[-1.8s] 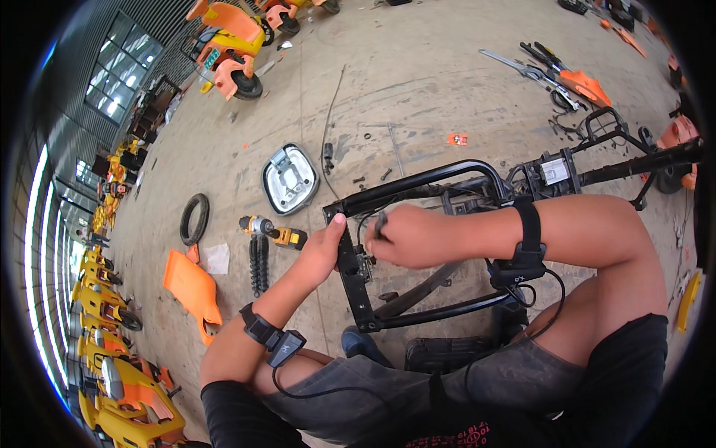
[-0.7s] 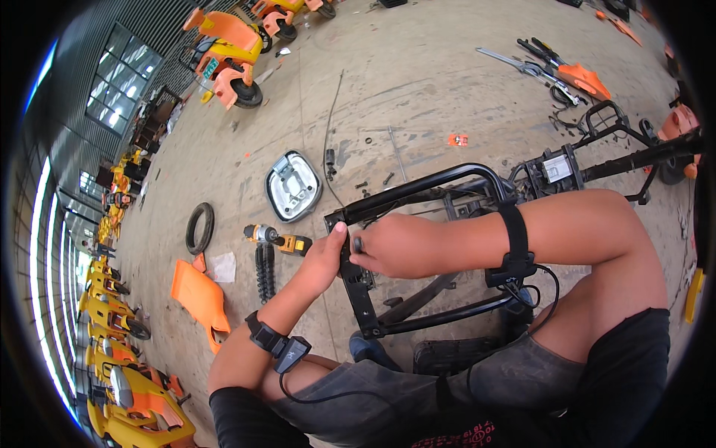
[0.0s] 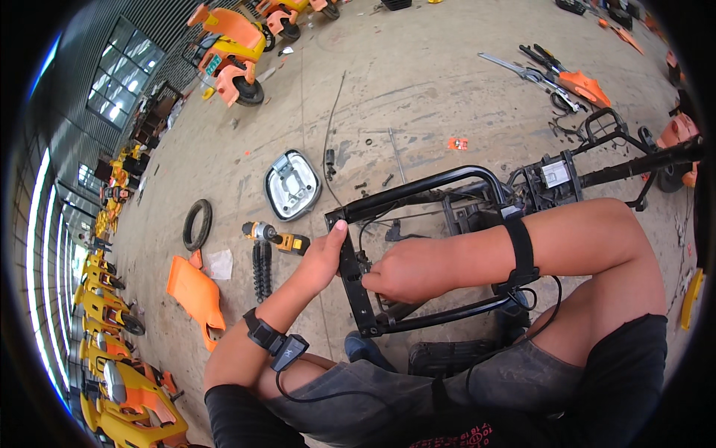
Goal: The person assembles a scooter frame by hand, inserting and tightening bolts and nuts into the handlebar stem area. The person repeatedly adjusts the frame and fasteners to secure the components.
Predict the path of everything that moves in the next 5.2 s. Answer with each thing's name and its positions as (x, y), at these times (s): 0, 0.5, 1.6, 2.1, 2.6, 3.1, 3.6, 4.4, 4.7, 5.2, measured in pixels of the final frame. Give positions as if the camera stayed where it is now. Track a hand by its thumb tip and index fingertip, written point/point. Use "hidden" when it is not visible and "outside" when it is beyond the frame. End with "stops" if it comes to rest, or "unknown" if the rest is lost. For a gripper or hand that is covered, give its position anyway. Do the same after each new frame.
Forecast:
metal ring wrench: (366, 269) (371, 283) (366, 220) (353, 211) (352, 205) (348, 215) (361, 261) (371, 281) (367, 257) (359, 213)
right hand: (394, 290)/(387, 283) (398, 295)/(394, 288) (359, 238)/(377, 241) (351, 229)/(367, 235) (350, 225)/(362, 223) (347, 233)/(360, 231) (385, 286)/(379, 277) (399, 294)/(393, 287) (397, 283)/(399, 273) (351, 232)/(372, 239)

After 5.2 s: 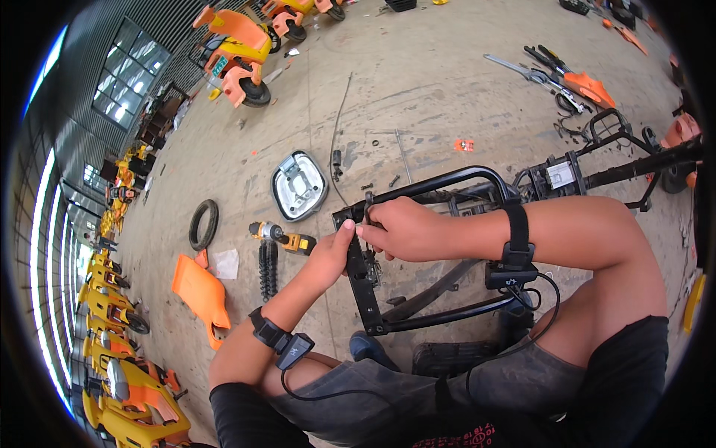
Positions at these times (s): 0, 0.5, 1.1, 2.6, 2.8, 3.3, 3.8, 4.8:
metal ring wrench: (367, 213) (357, 208) (368, 260) (375, 224) (370, 214) (359, 210) (369, 259) (368, 227)
right hand: (358, 231)/(379, 239) (350, 225)/(371, 238) (397, 288)/(389, 277) (372, 240)/(386, 238) (362, 231)/(381, 250) (351, 225)/(369, 238) (388, 288)/(382, 280) (409, 302)/(412, 285)

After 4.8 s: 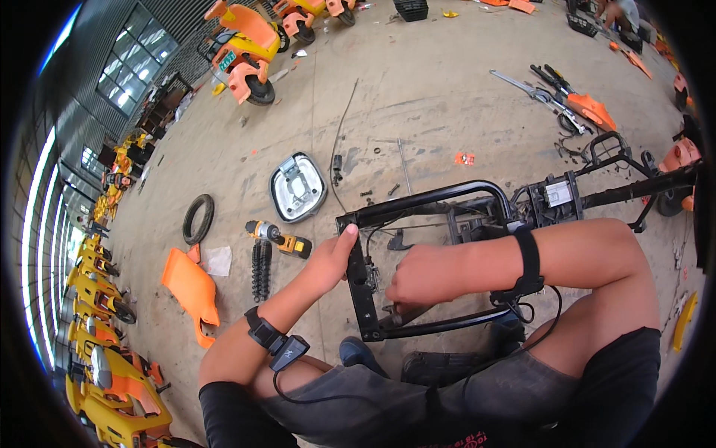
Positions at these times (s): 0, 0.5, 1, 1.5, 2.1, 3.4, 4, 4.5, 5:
metal ring wrench: (370, 233) (371, 217) (362, 215) (367, 286) (388, 271) (395, 187) (389, 201) (395, 237) (400, 241)
left hand: (352, 223)/(351, 262) (348, 221)/(354, 256) (345, 223)/(352, 255) (346, 224)/(345, 260) (353, 216)/(352, 252) (345, 160)/(365, 181) (368, 163)/(362, 176) (359, 208)/(356, 222) (355, 222)/(355, 234)
right hand: (405, 310)/(409, 293) (356, 230)/(377, 247) (354, 231)/(370, 243) (390, 305)/(391, 299) (410, 291)/(410, 284) (415, 207)/(423, 208) (412, 215)/(421, 216) (400, 253)/(414, 248) (395, 256)/(398, 256)

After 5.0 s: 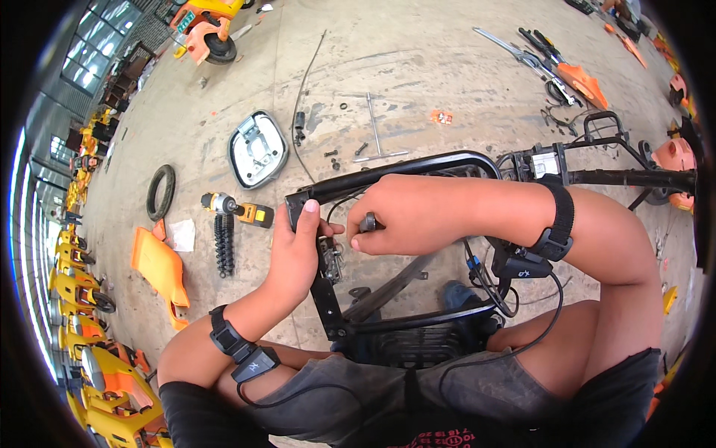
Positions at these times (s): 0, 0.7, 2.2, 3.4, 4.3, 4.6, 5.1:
metal ring wrench: (367, 225) (339, 210) hidden (348, 285) (358, 283) (363, 280) (364, 276)
left hand: (311, 200)/(313, 212) (311, 201)/(319, 212) (287, 201)/(328, 219) (293, 199)/(323, 208) (289, 200)/(326, 241) (290, 199)/(327, 241) (292, 201)/(323, 231)
right hand: (361, 246)/(365, 242) (326, 233)/(347, 248) (324, 284)/(337, 272) (376, 340)/(379, 327) (399, 321)/(393, 314) (406, 316)/(398, 307) (385, 295)/(378, 289)

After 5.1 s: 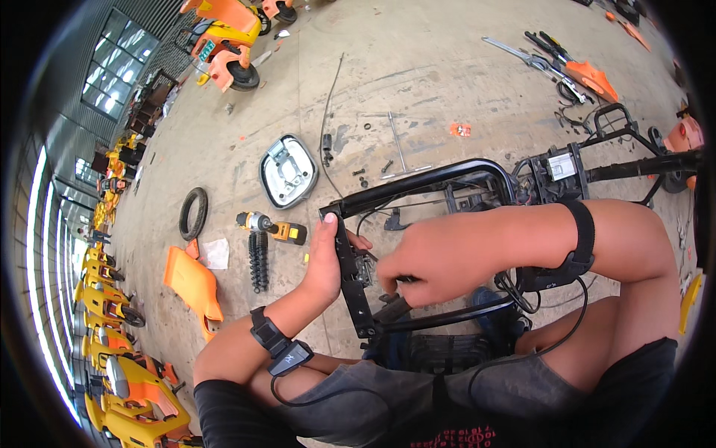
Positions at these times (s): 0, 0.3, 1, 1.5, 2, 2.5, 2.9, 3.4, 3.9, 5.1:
metal ring wrench: (392, 276) hidden hidden hidden (389, 230) (397, 229) (390, 239) (378, 229) hidden hidden
left hand: (326, 214)/(354, 241) (324, 216)/(358, 235) (348, 206)/(369, 219) (336, 206)/(361, 223) (260, 411)/(338, 437) outside outside (299, 185)/(317, 188) (307, 203)/(353, 217) (315, 213)/(355, 219)
right hand: (411, 291)/(405, 288) (349, 223)/(360, 241) (344, 284)/(349, 274) (347, 276)/(357, 266) (384, 205)/(391, 221) (397, 203)/(406, 222) (389, 218)/(400, 233) (378, 223)/(392, 237) (335, 224)/(338, 235) (335, 224)/(351, 230)

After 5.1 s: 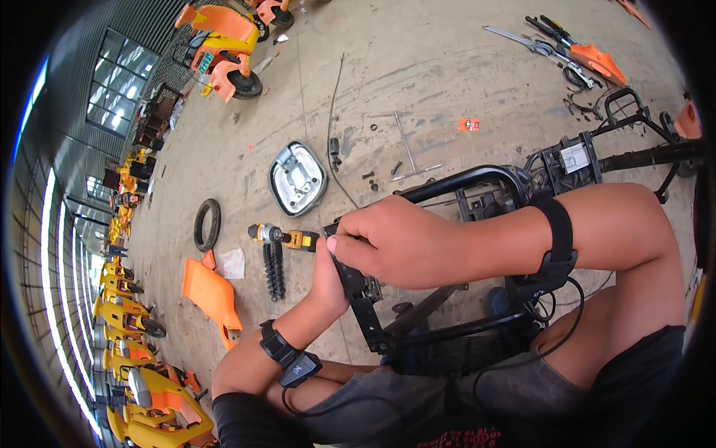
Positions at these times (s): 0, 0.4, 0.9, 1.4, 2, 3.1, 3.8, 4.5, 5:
metal ring wrench: hidden hidden hidden (385, 308) (385, 300) (373, 244) (339, 216) (379, 292) (386, 296)
left hand: (320, 229)/(362, 232) (328, 226)/(355, 228) (324, 230)/(357, 244) (321, 230)/(358, 246) (321, 228)/(359, 245) (323, 231)/(364, 224) (324, 229)/(363, 236) (322, 228)/(364, 245) (325, 229)/(364, 244)
right hand: (336, 248)/(354, 249) (318, 255)/(343, 259) (355, 332)/(373, 316) (408, 363)/(418, 346) (411, 356)/(407, 338) (366, 258)/(378, 249) (335, 230)/(357, 249) (400, 360)/(406, 332) (411, 349)/(410, 329)

